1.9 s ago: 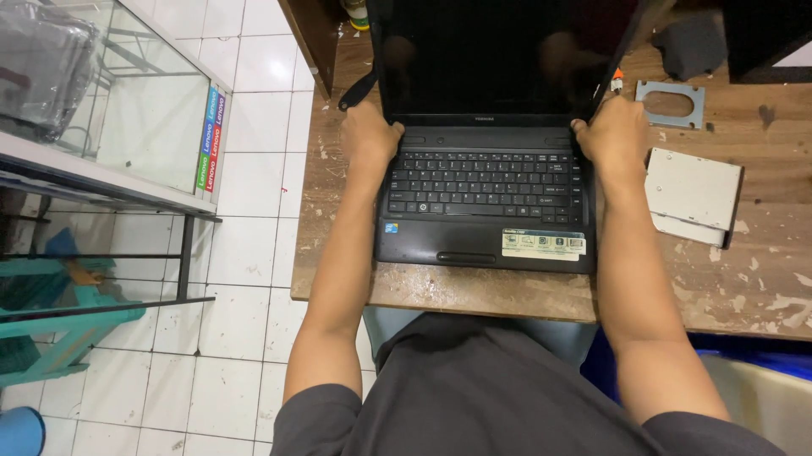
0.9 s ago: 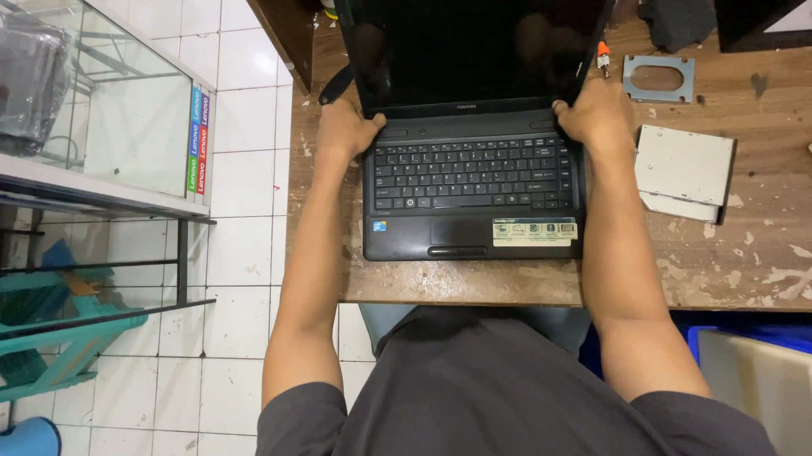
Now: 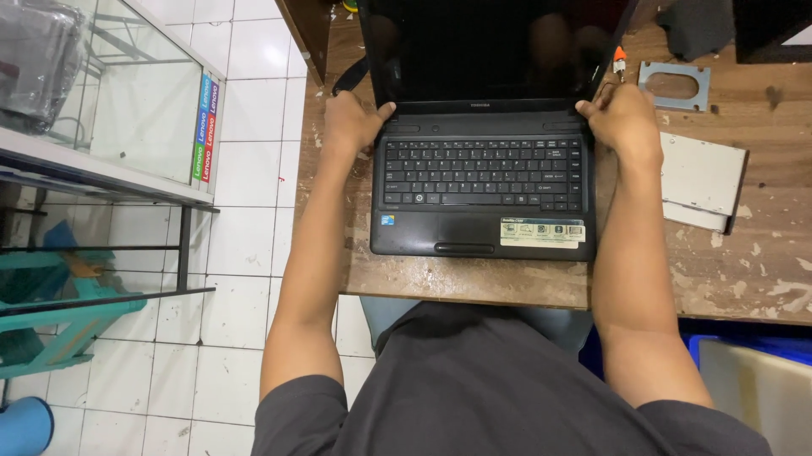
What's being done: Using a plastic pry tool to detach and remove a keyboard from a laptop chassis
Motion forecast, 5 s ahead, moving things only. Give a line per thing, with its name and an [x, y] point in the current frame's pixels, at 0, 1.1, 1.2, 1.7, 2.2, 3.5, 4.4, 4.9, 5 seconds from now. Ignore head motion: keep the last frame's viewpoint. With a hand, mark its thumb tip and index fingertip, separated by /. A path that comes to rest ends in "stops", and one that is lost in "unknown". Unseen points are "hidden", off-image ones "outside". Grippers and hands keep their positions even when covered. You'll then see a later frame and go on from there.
left hand: [394, 104]/[367, 126] [385, 212]/[372, 200] [386, 211]/[372, 200] [439, 190]/[415, 146] [457, 174]/[443, 141] [465, 192]/[444, 147] [431, 188]/[392, 153] [421, 190]/[394, 159] [421, 190]/[392, 158]
right hand: [581, 102]/[597, 121] [587, 194]/[600, 180] [586, 195]/[599, 181] [572, 181]/[591, 149] [546, 166]/[554, 142] [572, 149]/[577, 132] [412, 139]/[418, 140] [390, 147]/[395, 156] [385, 146]/[391, 158]

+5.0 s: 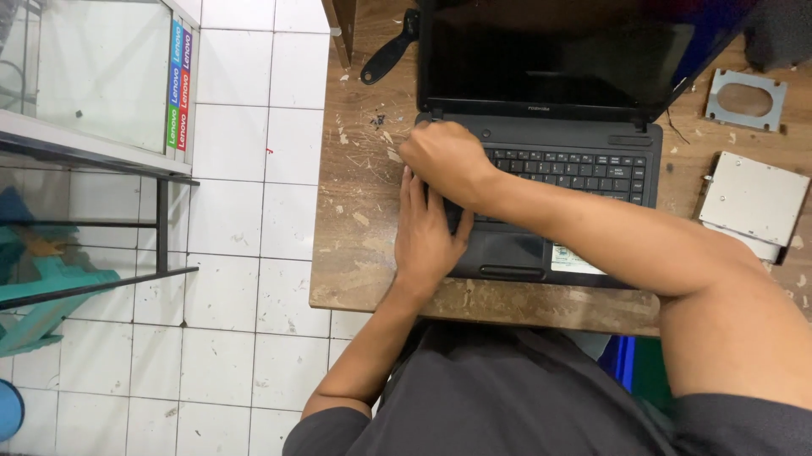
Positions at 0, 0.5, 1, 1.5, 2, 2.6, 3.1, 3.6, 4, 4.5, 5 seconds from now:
black Toshiba laptop: [538, 130] [538, 130] [538, 130] [538, 130] [543, 131] [538, 181] [545, 170] [554, 153] [546, 134] [538, 134] [532, 131]
left hand: [469, 207]/[437, 167] [466, 206]/[439, 172] [467, 210]/[437, 167] [469, 180]/[428, 135] [422, 43]/[437, 66] [386, 97]/[422, 118] [375, 84]/[429, 101] [391, 64]/[409, 50] [405, 19]/[434, 45] [400, 34]/[424, 49] [434, 149]/[439, 140]
right hand: [424, 149]/[433, 165] [417, 141]/[424, 161] [420, 153]/[423, 168] [607, 82]/[628, 82] [777, 56]/[706, 69] [762, 111]/[686, 131] [775, 131]/[695, 113] [780, 105]/[722, 79] [690, 84]/[674, 82] [679, 73]/[664, 73] [660, 82]/[659, 76]

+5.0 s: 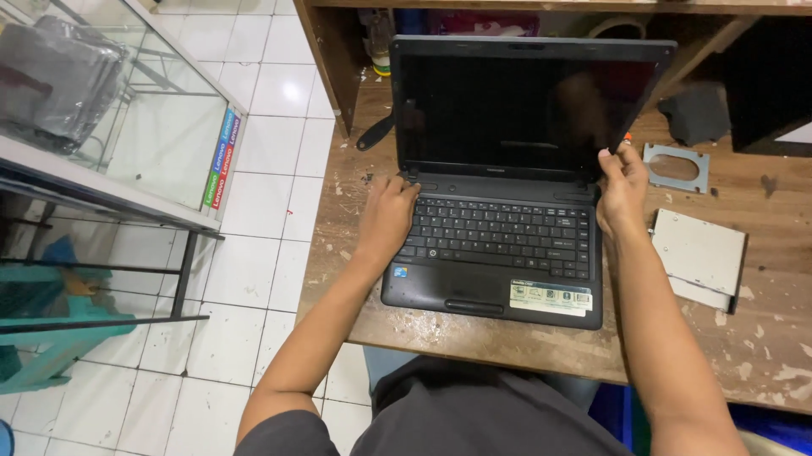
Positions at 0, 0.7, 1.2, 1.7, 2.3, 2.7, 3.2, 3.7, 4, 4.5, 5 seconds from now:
left hand: [413, 196]/[418, 189] [413, 193]/[414, 199] [440, 203]/[434, 196] [495, 223]/[485, 193] [551, 249]/[534, 208] [555, 243]/[532, 209] [553, 238]/[532, 207] [561, 245]/[541, 211] [583, 251]/[563, 218] [588, 250]/[579, 212] [432, 111]/[425, 128]
right hand: [606, 150]/[605, 145] [587, 167]/[596, 152] [585, 166]/[595, 151] [588, 167]/[596, 152] [584, 165]/[595, 149] [585, 166]/[596, 149] [584, 167]/[595, 150] [583, 165]/[596, 148] [586, 168]/[589, 155] [582, 168]/[595, 151] [584, 166]/[595, 149]

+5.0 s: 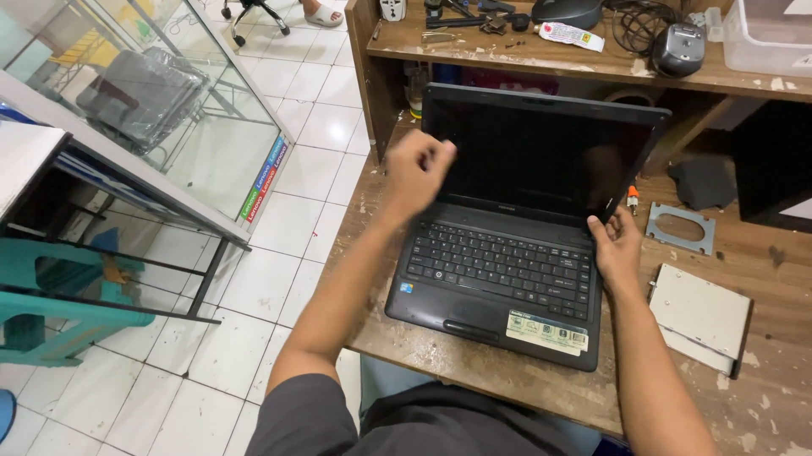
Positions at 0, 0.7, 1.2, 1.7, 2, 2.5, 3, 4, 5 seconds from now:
blue and white pry tool: hidden hidden [353, 78] [634, 206] [676, 222] [658, 227] [650, 222] [642, 220] [650, 200]
left hand: [452, 145]/[444, 158] outside [342, 41]/[349, 66] [590, 221]/[579, 243] [582, 244]/[584, 233] [568, 258]/[570, 253] [573, 271]/[572, 252] [571, 268]/[575, 248] [577, 255]/[580, 249]
right hand: [590, 215]/[602, 201] [597, 216]/[606, 201] [617, 214]/[640, 196] [585, 229]/[578, 205] [653, 231]/[646, 235] [618, 247]/[630, 240] [611, 250]/[623, 243] [598, 253]/[607, 252] [601, 230]/[613, 219]

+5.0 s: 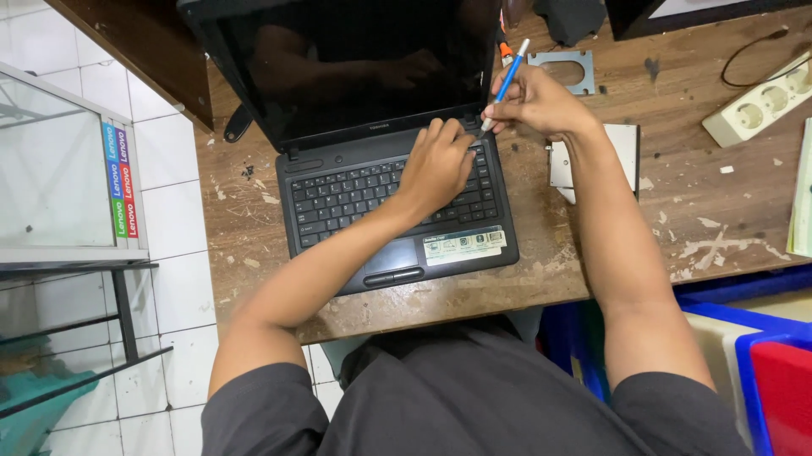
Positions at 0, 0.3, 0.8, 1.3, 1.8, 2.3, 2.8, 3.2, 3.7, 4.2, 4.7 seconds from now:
blue and white pry tool: [504, 89] [514, 90] [522, 125] [489, 145] stops
thin black keyboard trim strip: [384, 158] [386, 158] [380, 161] [380, 158] [418, 150] [420, 151] [413, 153] [407, 155] [401, 156] stops
left hand: [470, 152]/[471, 143] [475, 148]/[471, 142] [477, 142]/[469, 137] [448, 151]/[457, 127] [416, 154]/[410, 149] [417, 154]/[409, 153] [412, 157]/[406, 153] [409, 163]/[400, 155] [397, 161]/[391, 155] stops
right hand: [484, 113]/[493, 95] [487, 113]/[496, 96] [507, 142]/[515, 99] [467, 151]/[461, 134] [464, 149]/[461, 137] [464, 148]/[464, 138] [467, 152]/[465, 142] [450, 153]/[446, 144] stops

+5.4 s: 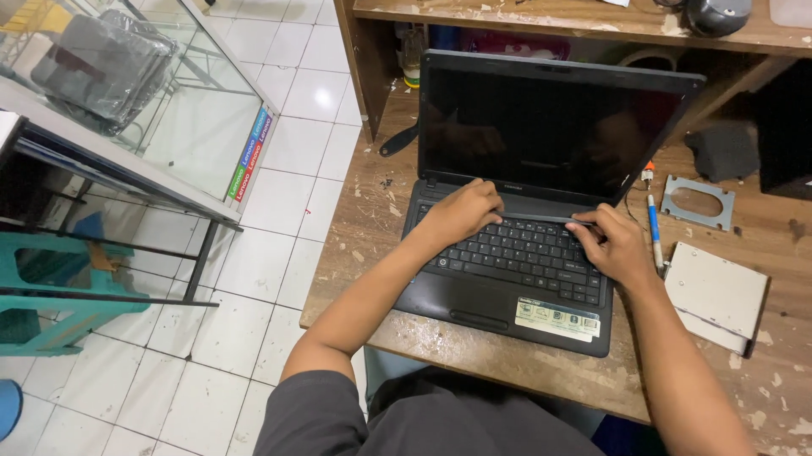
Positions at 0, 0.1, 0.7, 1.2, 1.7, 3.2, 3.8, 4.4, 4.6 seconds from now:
thin black keyboard trim strip: [513, 215] [512, 215] [511, 215] [515, 215] [512, 214] [513, 208] [389, 103] [414, 129] [414, 129]
left hand: [500, 222]/[495, 212] [495, 223]/[492, 214] [498, 216]/[491, 211] [493, 224]/[490, 212] [494, 217]/[486, 209] [462, 206]/[464, 199] [377, 158]/[368, 148] [397, 136]/[387, 129] [395, 132]/[384, 127]
right hand: [570, 224]/[573, 218] [569, 225]/[573, 218] [571, 224]/[573, 218] [568, 224]/[572, 218] [571, 222]/[575, 217] [571, 218]/[575, 212] [591, 206]/[588, 202] stops

